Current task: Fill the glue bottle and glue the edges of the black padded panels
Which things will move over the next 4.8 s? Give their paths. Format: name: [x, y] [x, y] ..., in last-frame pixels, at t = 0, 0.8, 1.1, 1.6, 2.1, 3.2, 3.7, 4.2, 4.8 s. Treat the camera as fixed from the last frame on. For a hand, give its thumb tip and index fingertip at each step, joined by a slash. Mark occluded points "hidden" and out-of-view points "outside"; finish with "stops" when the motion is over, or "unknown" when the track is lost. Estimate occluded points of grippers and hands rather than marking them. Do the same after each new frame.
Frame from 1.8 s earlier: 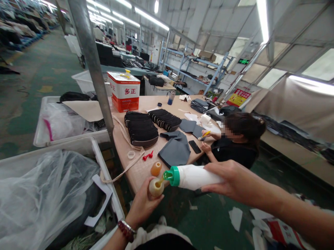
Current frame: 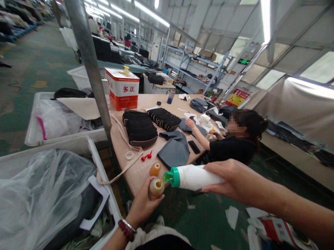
white plastic bottle with green spout: [194, 178] [195, 180] [194, 182] [187, 187] [185, 188] [184, 187] [187, 194] [190, 192] [193, 190]
translucent squeeze bottle, pale amber: [157, 187] [157, 186] [157, 186] [155, 185] [156, 182] [157, 178] [158, 178] [159, 182] [160, 185]
left hand: [162, 195]/[157, 180] [163, 192]/[158, 178] [164, 193]/[158, 178] [163, 190]/[157, 176] [163, 185]/[157, 174] [160, 182]/[156, 171] [159, 184]/[156, 171] [163, 186]/[159, 174] [158, 191]/[159, 177]
right hand: [205, 188]/[205, 178] [204, 190]/[207, 182] [201, 192]/[204, 185] [195, 199]/[196, 191] [192, 200]/[192, 193] [192, 198]/[193, 191] [194, 203]/[198, 200] [196, 200]/[200, 198] [200, 199]/[204, 198]

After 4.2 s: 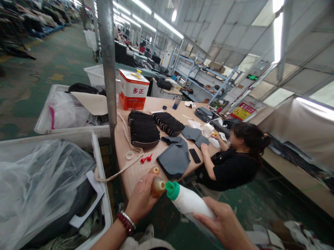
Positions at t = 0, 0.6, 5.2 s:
white plastic bottle with green spout: [189, 202] [192, 201] [140, 170]
clear round bottle lid: [130, 155] [130, 155] [132, 142]
left hand: [160, 192]/[158, 178] [155, 196]/[158, 182] unknown
right hand: [195, 212]/[198, 211] [199, 211]/[203, 211] [127, 140]/[128, 139]

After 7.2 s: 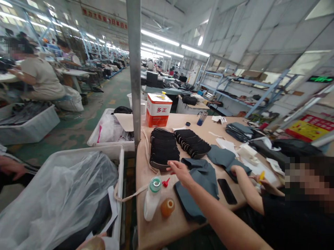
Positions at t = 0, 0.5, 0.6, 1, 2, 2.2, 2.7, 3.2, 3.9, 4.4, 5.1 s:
translucent squeeze bottle, pale amber: hidden hidden hidden [133, 225] [147, 223] [149, 233] [147, 214] [148, 185] [148, 185] [147, 216] [161, 240]
red nozzle cap: hidden hidden hidden [171, 176] [149, 206] [154, 206] [152, 187] [153, 163] [153, 164] [148, 197] [174, 230]

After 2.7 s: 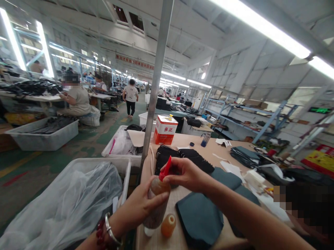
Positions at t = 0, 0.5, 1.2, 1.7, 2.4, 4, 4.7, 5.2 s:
translucent squeeze bottle, pale amber: [157, 201] [158, 181] [158, 182] [156, 205] [164, 238] [170, 233] stops
red nozzle cap: [165, 170] [165, 161] [165, 162] [163, 177] [175, 225] stops
red nozzle cap: [166, 198] [166, 198] [166, 198] [166, 198] [166, 198] [166, 198] [167, 198] [174, 177]
left hand: [169, 193]/[167, 183] [171, 177]/[165, 175] [170, 179]/[165, 173] [166, 196]/[166, 182] [152, 241]/[155, 214] unknown
right hand: [161, 185]/[164, 176] [158, 166]/[166, 167] [155, 171]/[163, 169] [161, 187]/[161, 186] [171, 235]/[172, 221] [177, 216]/[174, 207] [164, 192]/[166, 198] [178, 170]/[173, 174]

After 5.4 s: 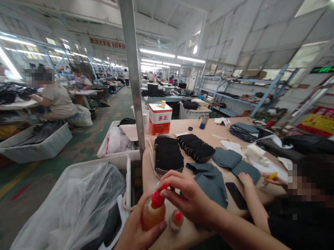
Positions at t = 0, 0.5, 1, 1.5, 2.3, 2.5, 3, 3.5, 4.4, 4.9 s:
translucent squeeze bottle, orange amber: [153, 215] [142, 227] [148, 233] outside outside outside [163, 213] [177, 239] [158, 219] [153, 214]
red nozzle cap: [159, 197] [147, 204] [154, 203] [165, 222] [168, 192] [171, 208] [163, 179] [174, 201] [162, 197] [162, 206]
left hand: [166, 217]/[157, 195] [160, 222]/[156, 201] [166, 228]/[164, 196] outside/[183, 211] [179, 224]/[180, 208] [179, 245]/[187, 220] [174, 197]/[166, 187] [173, 223]/[180, 209] [171, 212]/[169, 189] [167, 216]/[155, 196]
right hand: [161, 192]/[158, 196] [143, 223]/[148, 210] [149, 222]/[151, 209] outside/[161, 228] [174, 203]/[159, 185] [176, 230]/[159, 210] [152, 192]/[164, 190] [179, 217]/[161, 197] [155, 210]/[160, 207] [165, 216]/[161, 194]

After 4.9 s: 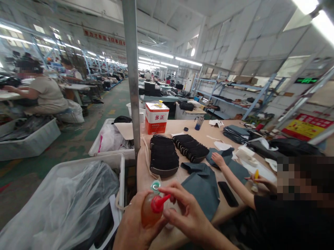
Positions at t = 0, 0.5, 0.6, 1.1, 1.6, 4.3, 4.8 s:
translucent squeeze bottle, orange amber: [151, 211] [158, 239] [157, 241] [156, 243] [157, 246] [188, 242] [185, 235]
red nozzle cap: [159, 203] [172, 235] [171, 238] [167, 237] outside [192, 248] [186, 247]
left hand: [164, 213]/[151, 194] outside/[175, 217] outside/[177, 220] outside/[177, 228] outside/[171, 234] [198, 232]/[197, 224] [194, 238]/[191, 221]
right hand: [163, 212]/[159, 190] [166, 232]/[168, 234] [163, 233]/[171, 236] [161, 224]/[168, 226] [165, 198]/[172, 209] [219, 244]/[203, 218] [219, 244]/[206, 216]

